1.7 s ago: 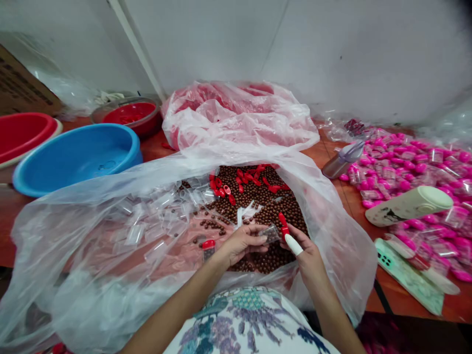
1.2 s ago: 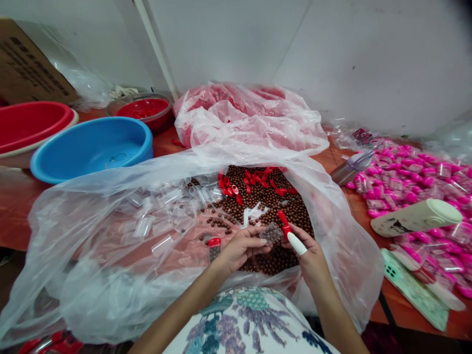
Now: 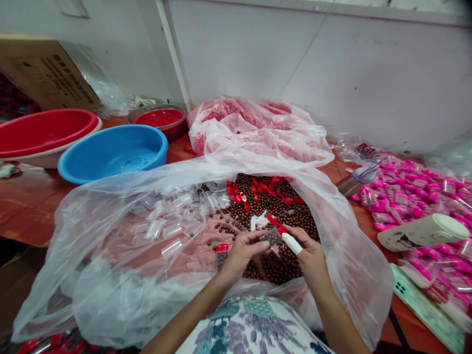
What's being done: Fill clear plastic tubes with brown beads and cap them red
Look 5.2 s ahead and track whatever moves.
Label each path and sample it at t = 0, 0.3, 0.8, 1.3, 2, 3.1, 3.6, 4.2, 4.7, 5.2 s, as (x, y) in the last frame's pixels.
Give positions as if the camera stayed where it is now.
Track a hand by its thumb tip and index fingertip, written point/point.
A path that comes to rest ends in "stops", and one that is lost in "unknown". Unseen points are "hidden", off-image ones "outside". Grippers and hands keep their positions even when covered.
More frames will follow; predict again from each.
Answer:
clear plastic tube: (271, 238) (273, 241) (274, 243) (267, 245) (267, 245) (260, 263) (231, 255) stops
red plastic cap: (278, 226) (276, 229) (275, 232) (266, 237) (267, 235) (256, 249) (223, 247) stops
clear plastic tube: hidden hidden hidden hidden hidden hidden hidden (224, 203) (252, 235) (274, 231)
red plastic cap: hidden hidden hidden hidden hidden hidden hidden hidden (246, 195) (303, 228)
left hand: (269, 243)/(271, 232) (273, 247)/(273, 235) (274, 252)/(273, 238) (265, 252)/(263, 240) (265, 250)/(264, 239) (256, 235)/(266, 253) (229, 228)/(235, 224) (225, 206)/(230, 200) (254, 235)/(257, 231) (279, 232)/(280, 231)
right hand: (285, 239)/(282, 226) (286, 242)/(283, 228) (284, 242)/(280, 233) (282, 251)/(276, 233) (282, 243)/(275, 237) (263, 271)/(260, 241) (243, 279)/(241, 245) (286, 240)/(272, 225) (250, 202)/(245, 192) (303, 233)/(304, 221)

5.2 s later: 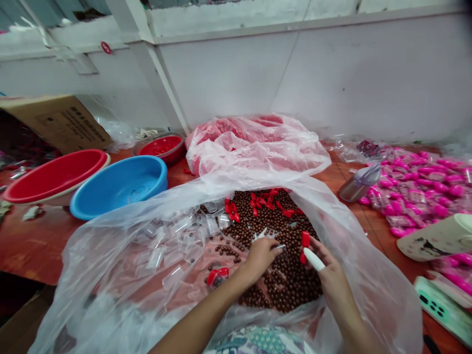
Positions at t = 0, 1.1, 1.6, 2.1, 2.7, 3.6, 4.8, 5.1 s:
clear plastic tube: (277, 250) (291, 258) (282, 262) (267, 273) (260, 273) (251, 291) (229, 300) (242, 286)
red plastic cap: (305, 245) (307, 251) (289, 253) (272, 257) (267, 253) (257, 272) (227, 284) (237, 268)
left hand: (282, 250)/(283, 248) (291, 262)/(291, 251) (281, 265)/(285, 254) (263, 249)/(279, 253) (258, 249)/(269, 242) (249, 262)/(261, 275) (205, 239)/(214, 225) (211, 235)/(219, 228)
right hand: (305, 251)/(306, 236) (313, 258)/(308, 242) (304, 271)/(291, 253) (273, 281)/(271, 255) (270, 284)/(273, 263) (259, 294)/(250, 267) (234, 322)/(228, 278) (256, 278)/(246, 263)

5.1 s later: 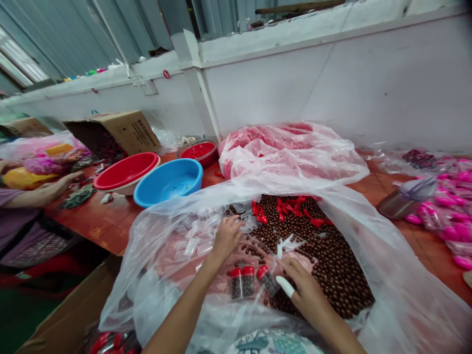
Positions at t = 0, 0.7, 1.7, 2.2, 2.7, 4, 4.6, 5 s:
clear plastic tube: hidden (281, 263) (304, 252) (318, 252) (318, 256) (308, 250) (301, 248) (300, 253)
left hand: (240, 231)/(247, 226) (266, 271)/(268, 260) (303, 252)/(306, 249) (316, 253)/(317, 247) (316, 258)/(317, 251) (309, 259)/(307, 243) (299, 253)/(299, 239) (298, 259)/(299, 243)
right hand: (283, 278)/(273, 262) (296, 262)/(291, 259) (348, 255)/(336, 233) (347, 244)/(334, 225) (344, 244)/(331, 231) (322, 249)/(314, 243) (310, 257)/(309, 233) (309, 259)/(307, 248)

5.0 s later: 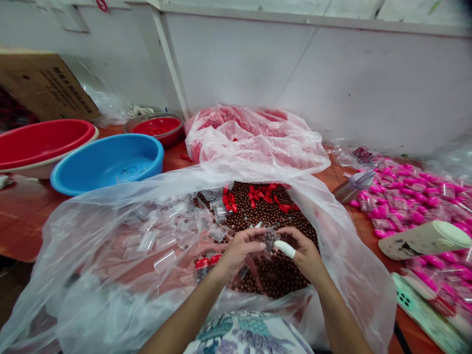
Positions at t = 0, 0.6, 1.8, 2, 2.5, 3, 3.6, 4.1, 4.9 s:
clear plastic tube: (270, 241) (266, 244) (262, 244) (258, 242) (260, 244) (262, 251) (254, 267) (251, 271) (237, 271)
red plastic cap: hidden hidden (284, 207) (278, 208) (263, 233) (264, 237) (255, 252) (252, 258) (230, 261)
left hand: (268, 247)/(270, 231) (264, 247)/(267, 235) (264, 246)/(265, 236) (260, 242)/(262, 233) (263, 247)/(265, 235) (265, 250)/(264, 241) (250, 239)/(268, 249) (250, 246)/(260, 268) (224, 216)/(225, 207)
right hand: (277, 246)/(276, 235) (274, 248)/(272, 238) (280, 211)/(279, 206) (278, 215)/(275, 207) (274, 245)/(263, 228) (260, 262)/(267, 233) (262, 271)/(261, 245) (260, 275)/(252, 250) (244, 270)/(234, 258)

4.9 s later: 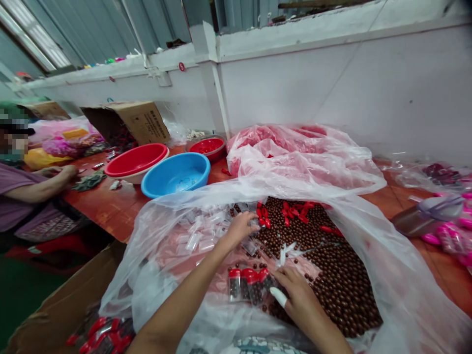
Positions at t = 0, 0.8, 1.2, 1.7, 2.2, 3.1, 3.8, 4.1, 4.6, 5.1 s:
clear plastic tube: hidden (263, 237) (272, 232) (274, 232) (273, 230) (303, 236) (301, 259) (310, 260) (320, 262) (321, 267)
red plastic cap: hidden (287, 221) (317, 249) (313, 261) (315, 262) (334, 259) (350, 267) (359, 274) (355, 270) (342, 264)
left hand: (258, 227)/(259, 218) (259, 242)/(266, 234) (268, 237)/(276, 227) (273, 238)/(277, 228) (271, 234)/(277, 225) (302, 244)/(304, 230) (302, 267)/(305, 257) (308, 265)/(311, 257) (320, 267)/(321, 255) (323, 277)/(320, 263)
right hand: (277, 287)/(267, 271) (286, 226)/(282, 219) (315, 267)/(315, 261) (316, 278)/(315, 262) (318, 279)/(317, 262) (327, 270)/(324, 254) (342, 275)/(343, 260) (351, 281)/(352, 266) (355, 284)/(360, 265) (347, 277)/(344, 264)

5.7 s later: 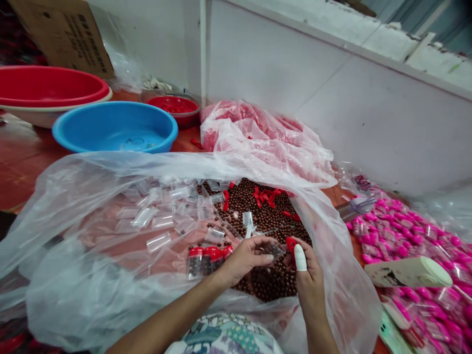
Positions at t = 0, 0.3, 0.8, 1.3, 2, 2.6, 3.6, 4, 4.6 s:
clear plastic tube: (277, 251) (261, 260) (254, 274) (246, 278) (244, 281) (238, 278) (241, 279) (238, 285) (238, 293)
red plastic cap: (291, 244) (272, 256) (263, 265) (254, 268) (253, 270) (247, 270) (250, 268) (245, 271) (241, 280)
left hand: (275, 260)/(278, 242) (268, 273)/(272, 255) (263, 291)/(264, 267) (254, 294)/(258, 273) (249, 290)/(254, 266) (247, 286)/(249, 265) (249, 291)/(246, 254) (234, 262)/(247, 252) (238, 271)/(243, 256)
right hand: (298, 249)/(292, 238) (279, 257)/(273, 251) (259, 287)/(265, 259) (252, 286)/(254, 260) (245, 298)/(253, 261) (238, 300)/(245, 259) (241, 284)/(252, 254) (238, 293)/(248, 260) (240, 298)/(239, 274)

